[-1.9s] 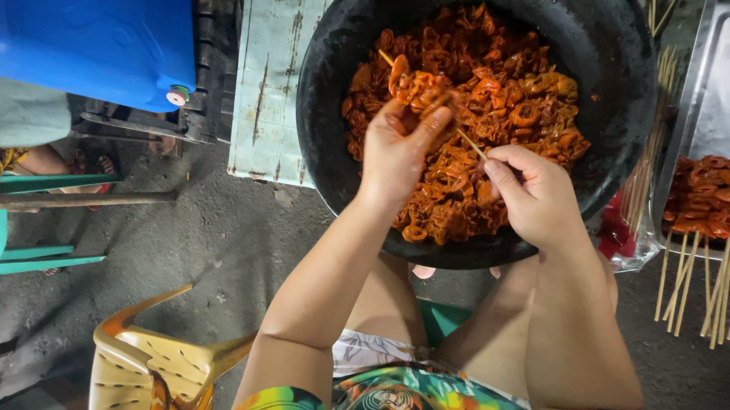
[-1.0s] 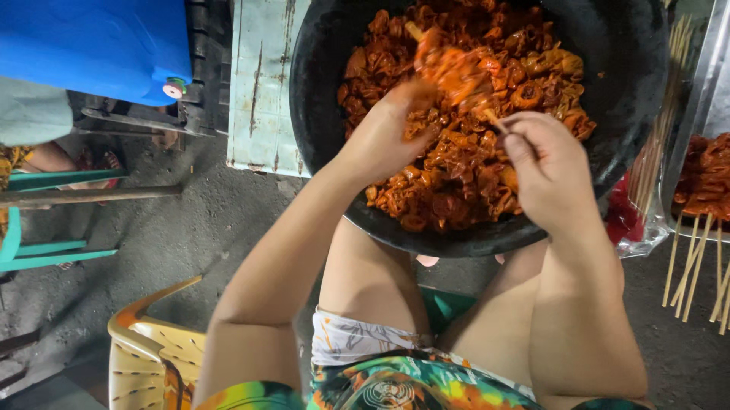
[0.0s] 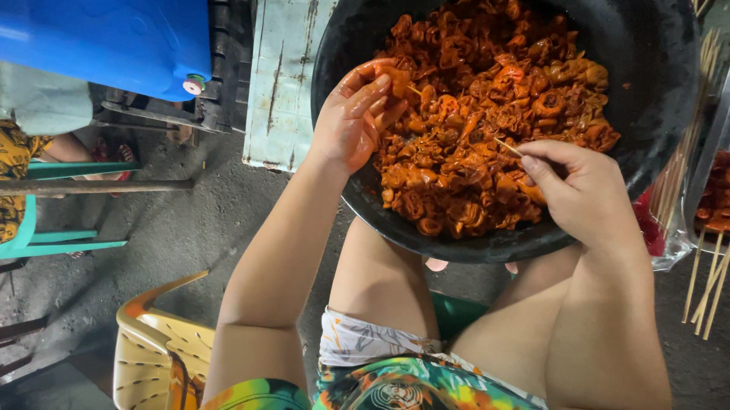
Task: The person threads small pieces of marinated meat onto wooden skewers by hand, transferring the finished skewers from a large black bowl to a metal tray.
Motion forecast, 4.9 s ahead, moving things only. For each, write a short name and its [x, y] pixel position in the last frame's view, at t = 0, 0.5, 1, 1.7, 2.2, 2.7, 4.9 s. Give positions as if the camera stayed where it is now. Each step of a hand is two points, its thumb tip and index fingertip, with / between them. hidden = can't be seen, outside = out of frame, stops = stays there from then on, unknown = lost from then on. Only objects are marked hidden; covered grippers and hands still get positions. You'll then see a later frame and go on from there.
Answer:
wooden skewer with marinated meat: [461, 118] [455, 117] [450, 111] [454, 105] [493, 79] [614, 153] hidden
piece of orange marinated meat: [395, 83] [411, 80] [414, 80] [424, 73] [473, 24] [609, 97] hidden
left hand: [381, 79]/[387, 63] [404, 81]/[404, 57] [405, 88]/[391, 43] [449, 93]/[446, 72] [406, 163]/[394, 124] [407, 172]/[395, 155] [410, 183]/[408, 170]
right hand: [526, 162]/[520, 149] [514, 163]/[508, 149] [508, 161]/[501, 148] [502, 155]/[494, 147] [524, 151]/[507, 152] [620, 239]/[613, 227] outside

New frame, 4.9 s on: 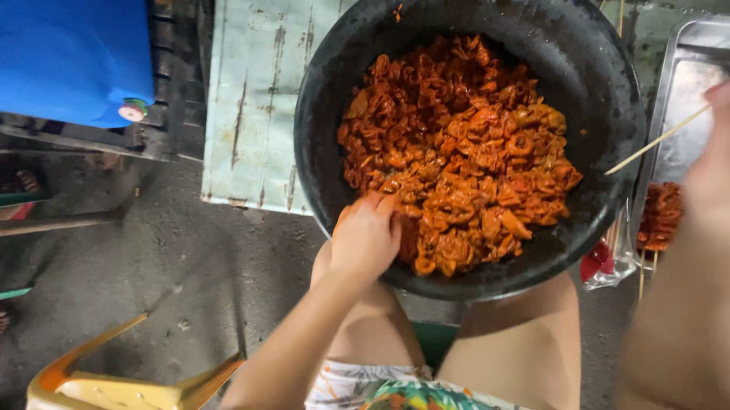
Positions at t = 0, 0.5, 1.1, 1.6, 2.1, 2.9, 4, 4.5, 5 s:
wooden skewer: [667, 134] [635, 140] [461, 171] [454, 174] [458, 171] [431, 144] [482, 132] [473, 144] [461, 158]
piece of orange marinated meat: hidden hidden [395, 126] [402, 140] [408, 134] [455, 164] [498, 151] [487, 158] [477, 170]
left hand: [396, 216]/[394, 203] [382, 156]/[389, 152] [381, 126]/[396, 117] [398, 139]/[400, 126] [405, 143]/[406, 123] [450, 163]/[455, 153] [394, 112]/[396, 99] [393, 129]/[398, 102] [386, 120]/[387, 98]
right hand: outside/[723, 83] [572, 192]/[567, 188] [515, 216]/[504, 192] [507, 214]/[495, 193] [503, 208]/[494, 188] [477, 201]/[473, 199] [535, 194]/[528, 186] [530, 197]/[523, 181] [524, 202]/[517, 185]

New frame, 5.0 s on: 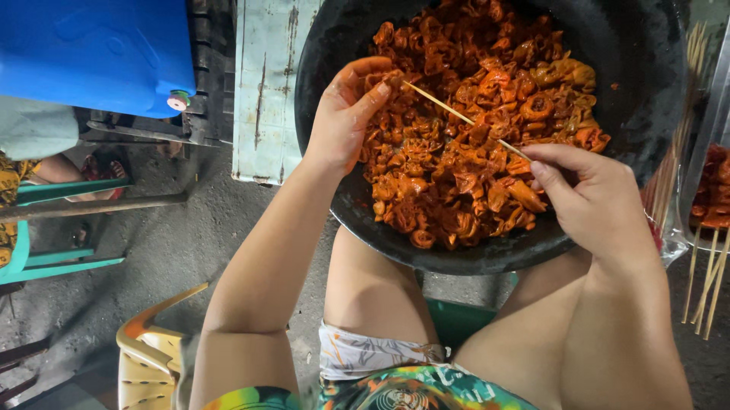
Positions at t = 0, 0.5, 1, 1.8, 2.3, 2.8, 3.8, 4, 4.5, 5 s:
wooden skewer: [468, 121] [469, 124] [471, 106] [454, 121] [452, 124] [456, 117] [448, 116] [446, 120] stops
piece of orange marinated meat: [485, 133] [480, 133] [489, 122] [479, 137] [474, 136] [477, 132] [472, 132] [469, 135] [467, 136] [463, 134]
piece of orange marinated meat: [390, 85] [406, 95] [414, 92] [396, 91] [406, 93] [403, 89] [403, 87] [399, 89] [400, 97] [403, 94]
left hand: [387, 85]/[388, 63] [404, 97]/[411, 82] [397, 103]/[395, 78] [369, 76]/[372, 56] [390, 85]/[391, 72] [375, 87]/[375, 81] [354, 77]/[353, 61] [363, 80]/[356, 62] [362, 82]/[375, 69] [378, 84]/[387, 74]
right hand: [536, 164]/[529, 148] [528, 168]/[521, 153] [532, 164]/[528, 147] [525, 170]/[518, 152] [522, 168]/[515, 150] [521, 167]/[518, 150] [516, 168]/[510, 151] [515, 171]/[510, 152] [513, 168]/[507, 152] [507, 169]/[502, 151]

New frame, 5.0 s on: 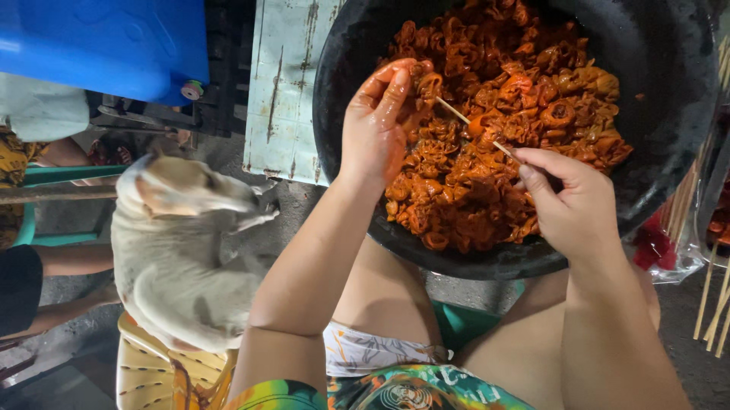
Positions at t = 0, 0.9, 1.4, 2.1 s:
wooden skewer: [461, 117] [459, 111] [452, 186] [465, 204]
piece of orange marinated meat: [481, 132] [469, 118] [440, 177] [450, 192]
piece of orange marinated meat: [424, 88] [446, 97] [425, 163] [434, 179]
left hand: [400, 76]/[409, 67] [451, 105]/[449, 83] [429, 176]/[427, 158] [439, 176]/[437, 162]
right hand: [523, 170]/[519, 152] [525, 164]/[531, 134] [595, 353]/[611, 291] [532, 406]/[520, 381]

